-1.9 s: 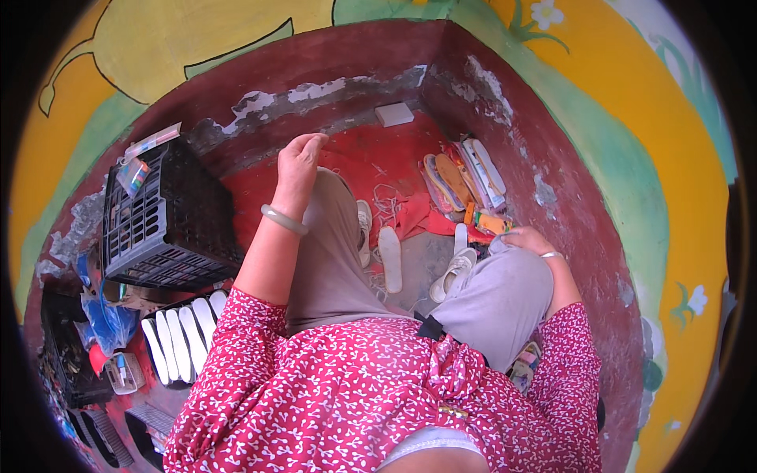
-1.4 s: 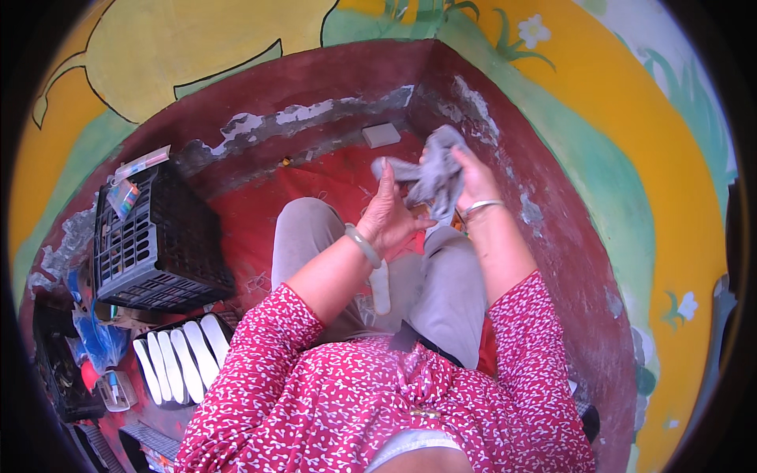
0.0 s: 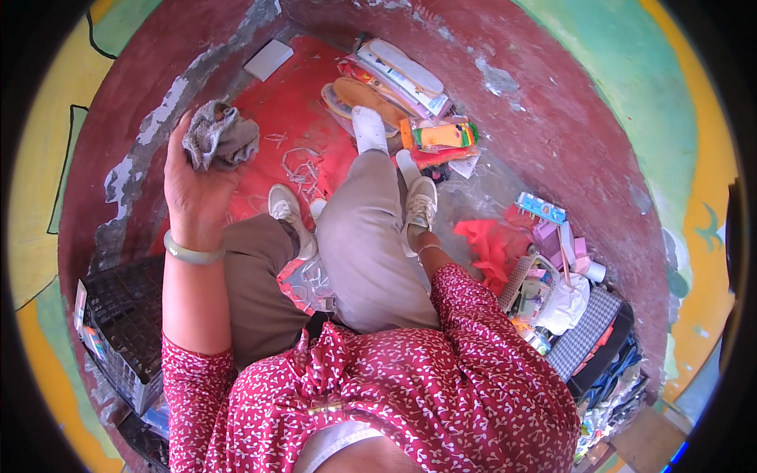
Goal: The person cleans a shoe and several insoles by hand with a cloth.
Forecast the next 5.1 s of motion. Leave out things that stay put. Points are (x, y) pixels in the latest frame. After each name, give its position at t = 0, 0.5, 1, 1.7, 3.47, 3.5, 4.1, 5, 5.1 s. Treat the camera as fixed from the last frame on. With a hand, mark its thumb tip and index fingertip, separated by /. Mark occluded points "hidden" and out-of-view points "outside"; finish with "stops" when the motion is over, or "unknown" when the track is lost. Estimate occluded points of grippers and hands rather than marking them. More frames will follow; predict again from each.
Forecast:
grey cloth: (220, 136) (222, 140) (216, 145) (220, 145) (189, 167) (188, 166) (190, 158) (229, 154) (224, 155)
worn cream insole: hidden hidden hidden (454, 274) hidden hidden hidden (484, 231) (484, 231)
white ribbed insole: (318, 210) (318, 210) (318, 210) (318, 210) (318, 210) (318, 210) (323, 225) (464, 204) (453, 196)
left hand: (184, 122)/(209, 108) (189, 127)/(213, 112) (182, 131)/(206, 115) (184, 133)/(207, 117) (161, 154)/(181, 139) (159, 155)/(180, 140) (165, 148)/(186, 133) (197, 137)/(215, 127) (196, 138)/(215, 127)
right hand: (412, 229)/(418, 236) (419, 220)/(424, 228) (426, 232)/(431, 224) (455, 280)/(457, 276) (376, 227)/(371, 212) (372, 224)/(367, 208) (343, 176)/(340, 161) (465, 220)/(467, 206) (462, 218)/(464, 199)

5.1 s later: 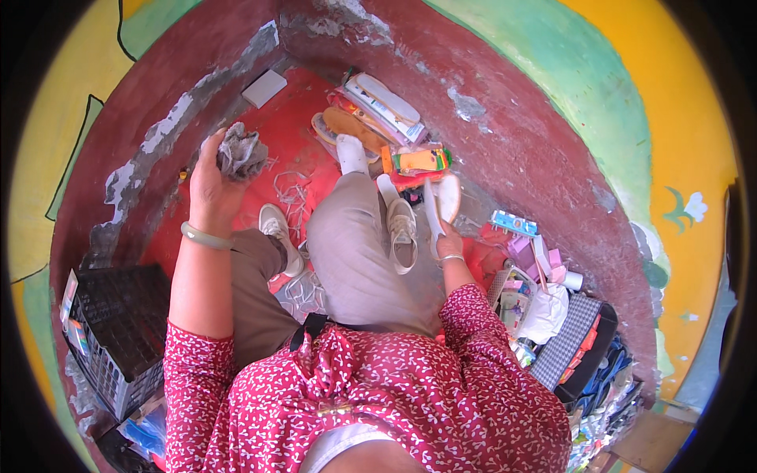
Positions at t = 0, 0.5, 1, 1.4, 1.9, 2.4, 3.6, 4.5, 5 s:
grey cloth: (241, 153) (245, 145) (238, 145) (229, 142) (255, 130) (265, 120) (297, 191) hidden hidden
white ribbed insole: (432, 213) (384, 146) (369, 128) stops
orange-edged patterned insole: (388, 98) (388, 98) (388, 98) (388, 98) (388, 98) (387, 98) (407, 109) (316, 174) (322, 169)
left hand: (220, 133)/(237, 128) (226, 126)/(244, 123) (226, 124)/(239, 122) (211, 123)/(223, 121) (238, 110)/(252, 108) (253, 113)/(256, 92) (303, 148)/(307, 155) (297, 191)/(293, 191) (301, 185)/(299, 184)
right hand: (441, 235)/(442, 217) (413, 160)/(413, 143) (373, 174)/(364, 179) (463, 193)/(452, 194) (478, 231)/(478, 237) (402, 128)/(410, 112) (421, 116)/(414, 111) (401, 124)/(415, 111) (418, 113)/(418, 116)

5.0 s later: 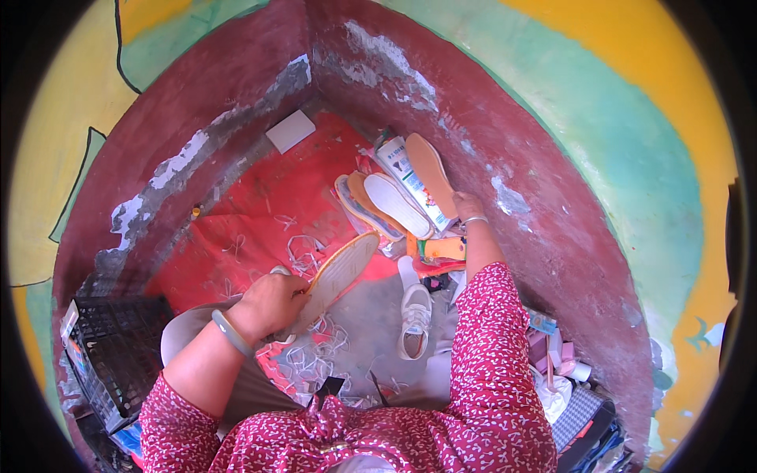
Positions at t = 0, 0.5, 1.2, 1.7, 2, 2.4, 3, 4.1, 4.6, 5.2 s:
grey cloth: hidden hidden hidden (290, 304) (301, 301) (293, 289) (278, 319) (370, 319) (301, 304) (319, 324)
orange-edged patterned insole: (331, 281) (332, 282) (320, 269) (315, 262) (309, 265) (292, 249) (299, 241) (387, 301) (326, 284) (359, 296)
orange-edged patterned insole: (431, 175) (427, 192) (425, 183) (455, 195) (424, 231) (431, 225) (383, 239) (351, 195) stops
orange-edged white insole: hidden hidden hidden hidden hidden hidden hidden hidden (514, 253) (354, 282)
left hand: (306, 298)/(304, 291) (306, 297)/(305, 292) (295, 289)/(294, 282) (312, 264)/(318, 263) (318, 264)/(324, 258) (297, 253)/(301, 247) (292, 271)/(303, 265) (397, 270)/(405, 260) (321, 272)/(337, 251) (351, 297)/(372, 267)
right hand: (454, 193)/(453, 194) (445, 222)/(447, 207) (436, 206)/(452, 185) (465, 205)/(450, 207) (435, 249)/(420, 236) (459, 227)/(459, 236) (408, 220)/(415, 208) (444, 298)/(445, 281) (508, 255)/(482, 264) (417, 245)/(411, 242)

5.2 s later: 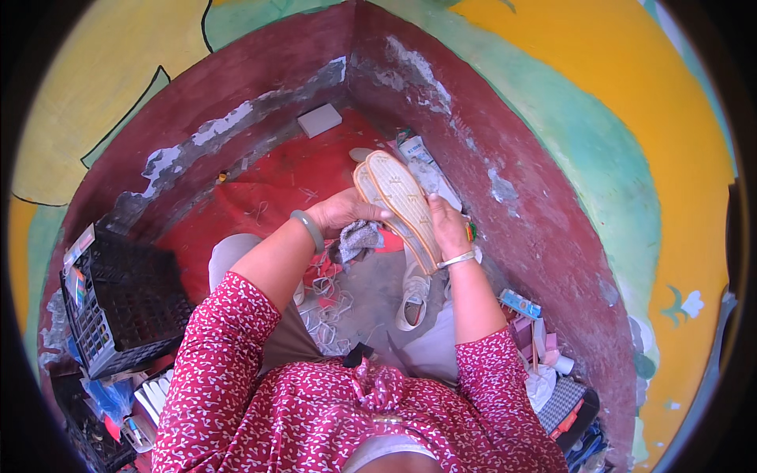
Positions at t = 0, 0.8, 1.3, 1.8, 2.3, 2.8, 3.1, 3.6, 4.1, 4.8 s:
grey cloth: (358, 240) (351, 226) (351, 226) (354, 220) (361, 216) (348, 218) (351, 219) (350, 220) (337, 301) (342, 281)
orange-edged patterned insole: (402, 203) (380, 191) (384, 200) (385, 194) (389, 199) (398, 193) (400, 190) (404, 186) (335, 240) (332, 238)
orange-edged patterned insole: (360, 155) (360, 155) (360, 155) (360, 155) (360, 155) (360, 155) (360, 155) (360, 155) (360, 155) (374, 158)
orange-edged white insole: (386, 216) (402, 194) (412, 180) (401, 169) hidden hidden hidden hidden hidden hidden
left hand: (391, 213)/(404, 201) (370, 176)/(382, 184) (369, 174)/(385, 177) (376, 174)/(379, 163) (371, 166)/(362, 155) (355, 162)/(360, 155) (365, 166)/(363, 153) (374, 175)/(379, 167) (340, 246)/(347, 242) (338, 249)/(343, 246)
right hand: (434, 194)/(426, 199) (402, 233)/(419, 194) (440, 201)/(418, 196) (423, 207)/(400, 200) (414, 218)/(398, 204) (465, 196)/(438, 195) (457, 197)/(450, 195) (448, 212)/(444, 199) (363, 253)/(356, 254) (393, 177)/(393, 178)

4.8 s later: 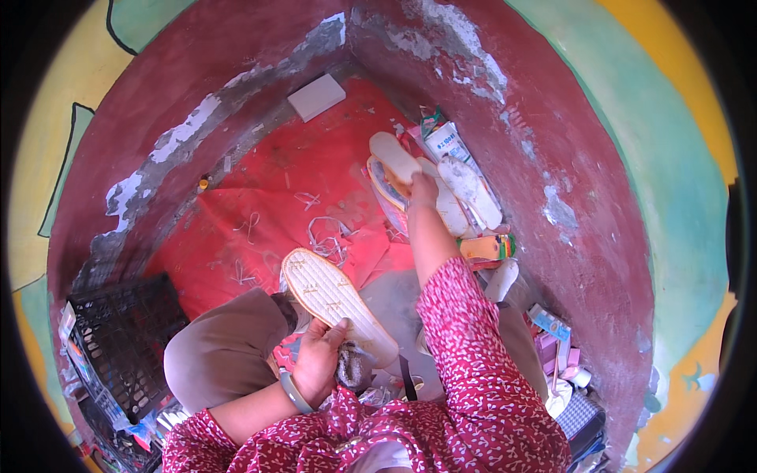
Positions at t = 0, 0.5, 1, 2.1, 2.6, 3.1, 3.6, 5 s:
grey cloth: (352, 367) (359, 369) (354, 363) (361, 344) (374, 333) (367, 328) (348, 342) (340, 319)
white ribbed insole: (445, 199) (445, 199) (435, 186) (349, 390) (341, 277) (338, 275) (459, 190) hidden
orange-edged patterned insole: (338, 305) (351, 307) (342, 306) (304, 258) (329, 252) (327, 247) (349, 283) (507, 315)
orange-edged patterned insole: (396, 158) (429, 201) (418, 200) (447, 308) (396, 280) (381, 279) (469, 182) (476, 180)
left hand: (346, 322)/(353, 314) (356, 324)/(363, 314) (349, 320)/(356, 312) (363, 302)/(374, 285) (378, 292)/(388, 275) (364, 285)/(371, 268) (359, 292)/(367, 279) (319, 276)/(338, 279)
right hand: (420, 175)/(420, 174) (453, 223)/(471, 217) (446, 221)/(460, 206) (457, 342)/(454, 317) (425, 303)/(421, 280) (411, 305)/(413, 289) (503, 199)/(505, 188) (496, 360)/(533, 316)

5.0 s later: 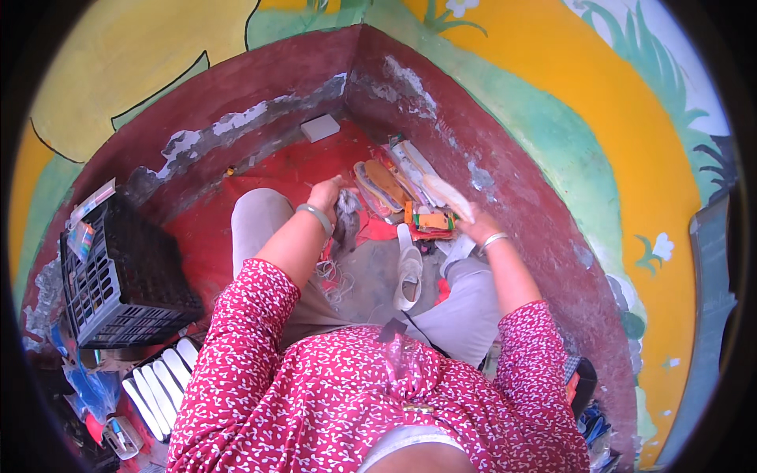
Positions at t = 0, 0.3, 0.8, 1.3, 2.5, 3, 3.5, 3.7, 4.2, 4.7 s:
grey cloth: (347, 215) (341, 208) (321, 193) (336, 198) (338, 200) (323, 198) stops
orange-edged patterned insole: (448, 197) (484, 194) (430, 251) (408, 283) (411, 295) hidden hidden hidden hidden hidden
left hand: (340, 178)/(349, 185) (330, 165)/(342, 170) (314, 141)/(325, 147) (332, 152)/(341, 160) (337, 153)/(345, 162) (316, 154)/(325, 162) (302, 155)/(311, 163) stops
right hand: (450, 225)/(467, 204) (487, 217)/(493, 220) (434, 255)/(433, 267) (396, 272)/(401, 280) (414, 303)/(418, 307) (407, 301)/(407, 305) (398, 288)/(402, 289) (403, 301)/(406, 297) (409, 291)/(409, 294) (395, 294)/(396, 296)

